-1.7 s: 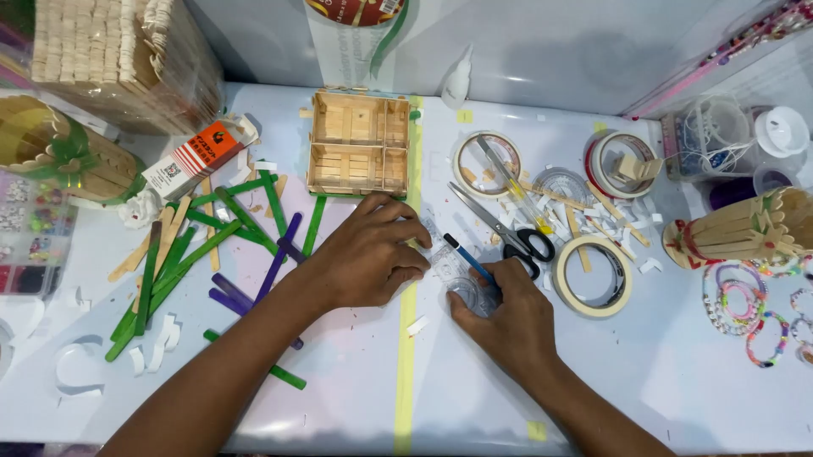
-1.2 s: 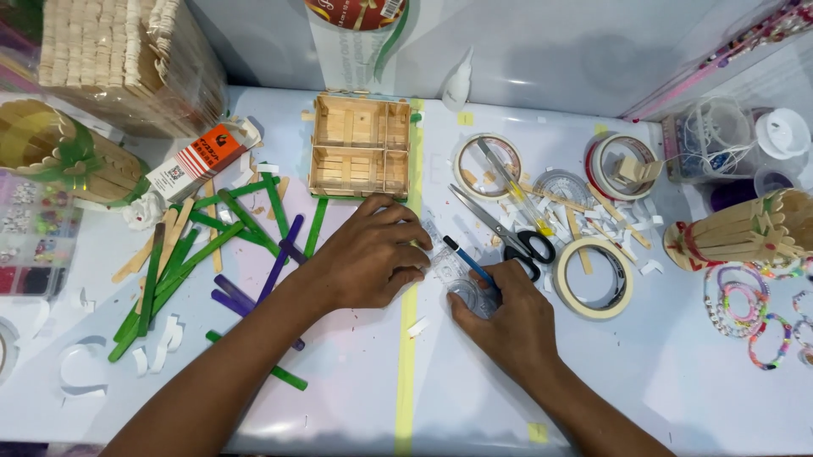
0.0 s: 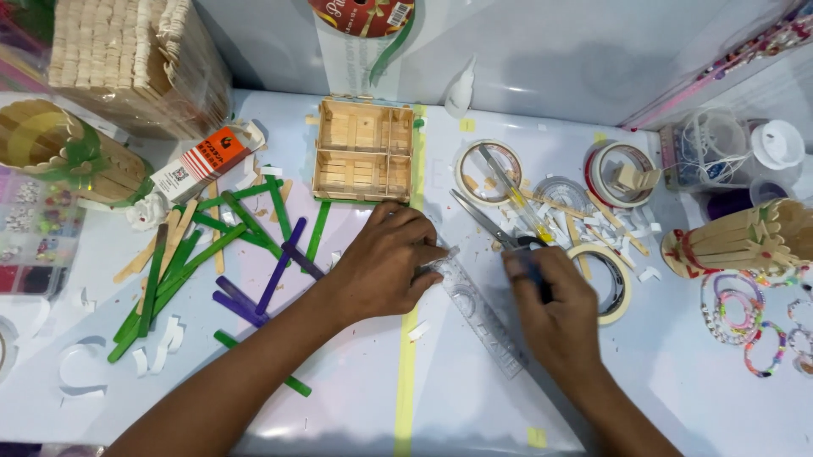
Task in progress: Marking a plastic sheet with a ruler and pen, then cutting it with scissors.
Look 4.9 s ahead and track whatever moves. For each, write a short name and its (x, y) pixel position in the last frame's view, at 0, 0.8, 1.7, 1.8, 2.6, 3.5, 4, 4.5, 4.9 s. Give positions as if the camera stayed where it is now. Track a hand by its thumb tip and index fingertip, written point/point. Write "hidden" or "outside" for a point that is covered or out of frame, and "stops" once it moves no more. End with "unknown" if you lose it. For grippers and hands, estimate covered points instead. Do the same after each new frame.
blue pencil: (539, 275) (510, 283) (494, 245) (486, 234) (498, 269) (481, 227) (490, 251) (468, 259) (474, 240)
right hand: (512, 260)/(506, 265) (478, 264)/(462, 265) (464, 244)/(462, 265) (459, 233)/(459, 260) (466, 260)/(455, 265) (458, 237)/(461, 254) (455, 254)/(457, 263) (448, 259)/(450, 262) (453, 249)/(459, 258)

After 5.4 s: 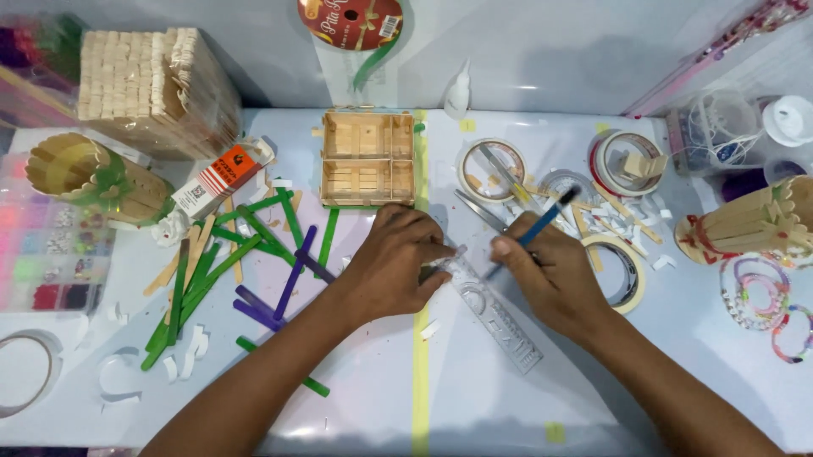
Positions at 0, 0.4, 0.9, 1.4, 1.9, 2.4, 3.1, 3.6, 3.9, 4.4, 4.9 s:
blue pencil: (532, 232) (485, 279) (517, 255) (487, 278) (483, 283) (481, 283) (482, 283) (482, 284) (498, 271) (511, 264) (486, 267)
clear plastic ruler: (488, 308) (483, 295) (502, 262) (488, 296) (483, 301) (481, 303) (481, 301) (481, 301) (495, 288) (499, 274) (478, 275)
translucent plastic strip: (440, 264) (441, 265) (443, 267) (443, 270) (441, 270) (441, 270) (439, 269) (438, 272) (439, 275) (448, 276) (393, 276)
left hand: (445, 275)/(450, 256) (444, 264)/(450, 246) (419, 298)/(424, 290) (427, 295)/(431, 287) (432, 301)/(434, 281) (432, 301)/(433, 281) (434, 283)/(463, 246) (431, 282)/(463, 256) (426, 298)/(458, 242) (429, 302)/(432, 278) (399, 310)/(388, 291)
right hand: (499, 239)/(496, 258) (467, 311)/(495, 281) (488, 286)/(517, 272) (469, 302)/(501, 284) (467, 312)/(495, 293) (465, 313)/(496, 295) (466, 313)/(495, 293) (466, 314)/(496, 293) (483, 302)/(512, 278) (489, 289)/(516, 267) (471, 300)/(487, 271)

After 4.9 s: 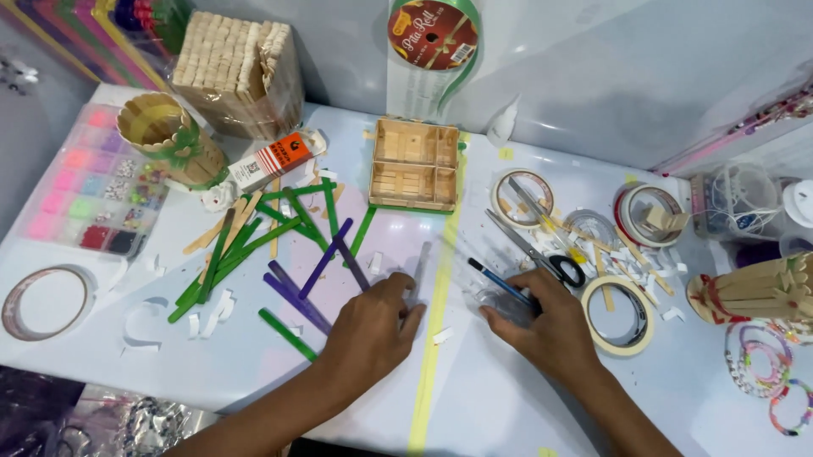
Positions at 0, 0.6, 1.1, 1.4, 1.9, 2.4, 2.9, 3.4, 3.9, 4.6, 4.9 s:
blue pencil: (506, 286) (483, 266) (482, 253) (478, 253) (477, 265) (474, 269) (473, 269) (472, 270) (472, 271) (471, 271) (491, 253)
clear plastic ruler: (497, 292) (481, 270) (479, 265) (475, 272) (471, 280) (465, 282) stops
translucent plastic strip: (418, 278) (426, 290) (432, 275) (434, 277) (434, 283) (433, 287) stops
left hand: (419, 311)/(411, 291) (419, 305)/(423, 292) (427, 329)/(430, 301) (429, 329)/(430, 300) (431, 333)/(431, 301) (430, 332)/(430, 300) (430, 331)/(431, 301) (431, 331)/(432, 301) (423, 277)/(425, 274) (428, 280)/(435, 271) (427, 282)/(436, 271)
right hand: (487, 314)/(506, 290) (476, 280)/(482, 271) (473, 282)/(481, 257) (471, 287)/(478, 264) (475, 294)/(477, 272) (471, 295)/(475, 275) (471, 297)/(476, 275) (470, 297)/(475, 275) (471, 297)/(475, 276) (473, 298)/(474, 276) (485, 271)/(482, 261)

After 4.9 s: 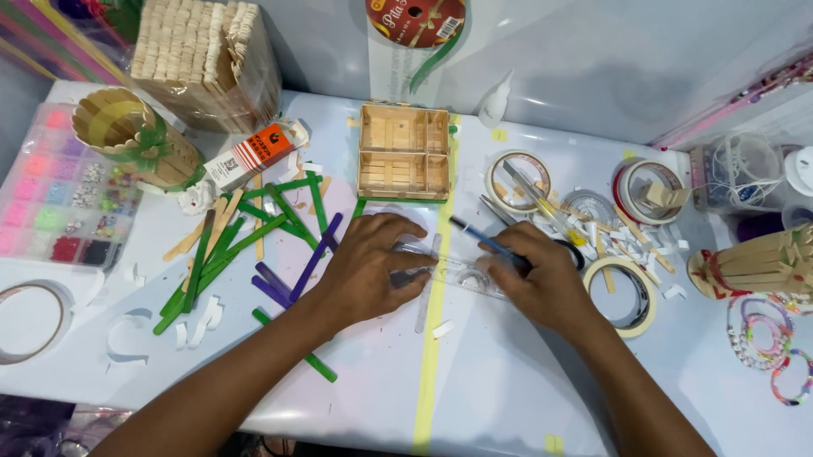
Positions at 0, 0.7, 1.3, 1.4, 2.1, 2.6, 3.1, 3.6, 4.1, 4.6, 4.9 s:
blue pencil: (490, 242) (499, 274) (495, 276) (495, 272) (464, 244) (457, 285) (486, 259) (449, 273) (505, 261) (491, 276) (491, 278)
left hand: (425, 276)/(433, 264) (425, 277)/(433, 264) (424, 276)/(433, 263) (424, 276)/(433, 263) (423, 278)/(432, 264) (424, 276)/(431, 263) (424, 277)/(432, 264) (424, 278)/(431, 263) (423, 277)/(431, 264) (428, 283)/(442, 248) (424, 302)/(450, 234)
right hand: (485, 262)/(481, 251) (470, 267)/(461, 267) (464, 269)/(457, 267) (465, 268)/(457, 267) (442, 254)/(446, 256) (430, 280)/(433, 274) (458, 265)/(452, 267) (429, 274)/(437, 269) (475, 261)/(462, 256) (468, 287)/(464, 265) (467, 290)/(464, 267)

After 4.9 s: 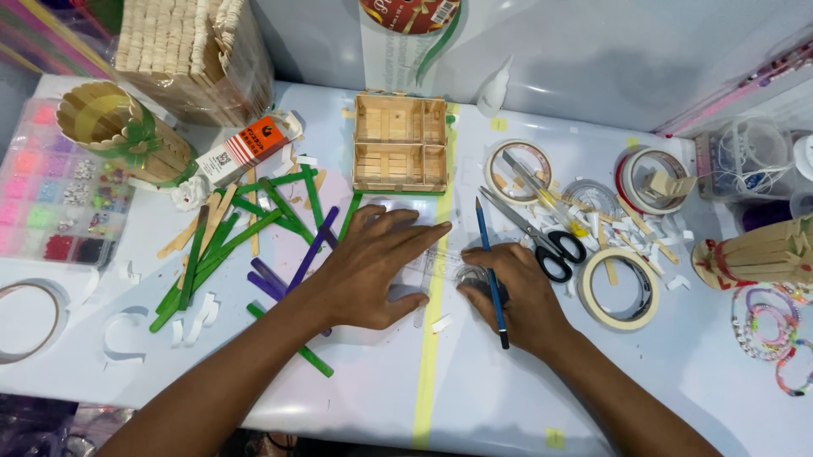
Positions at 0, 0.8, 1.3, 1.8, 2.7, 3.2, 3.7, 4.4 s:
left hand: (421, 297)/(447, 228) (423, 297)/(447, 234) (363, 193)/(368, 176) (401, 188)/(399, 183) (419, 291)/(450, 209) (379, 207)/(383, 178) (369, 190)/(369, 185) (426, 311)/(455, 222)
right hand: (466, 283)/(462, 260) (467, 293)/(460, 269) (458, 300)/(462, 266) stops

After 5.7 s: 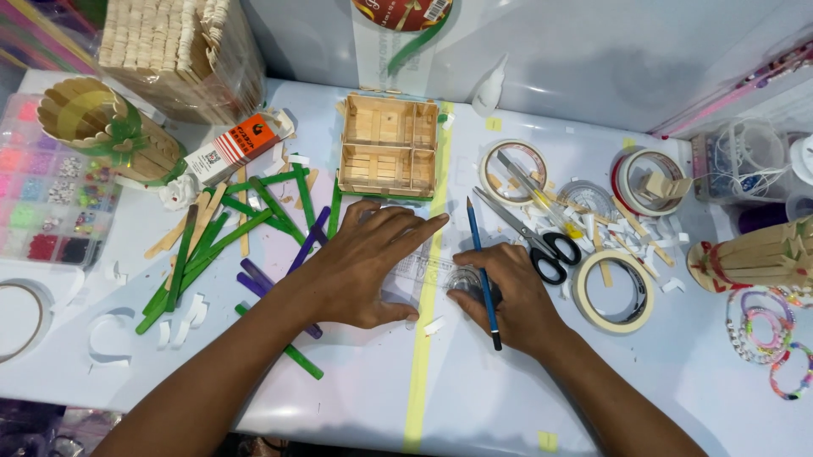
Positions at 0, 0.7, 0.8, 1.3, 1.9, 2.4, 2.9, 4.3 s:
blue pencil: (483, 272) (481, 275) (480, 275) (480, 275) (480, 275) (478, 277) (532, 264) (485, 272)
left hand: (416, 320)/(442, 222) (415, 314)/(439, 232) (415, 298)/(429, 250) (412, 303)/(414, 256) (413, 286)/(417, 260) (412, 280)/(415, 263) stops
right hand: (450, 296)/(457, 263) (451, 299)/(455, 266) (450, 299)/(455, 266) (457, 293)/(452, 267) (456, 294)/(452, 268) (456, 293)/(451, 267) (506, 257)/(487, 231) (464, 272)/(450, 271)

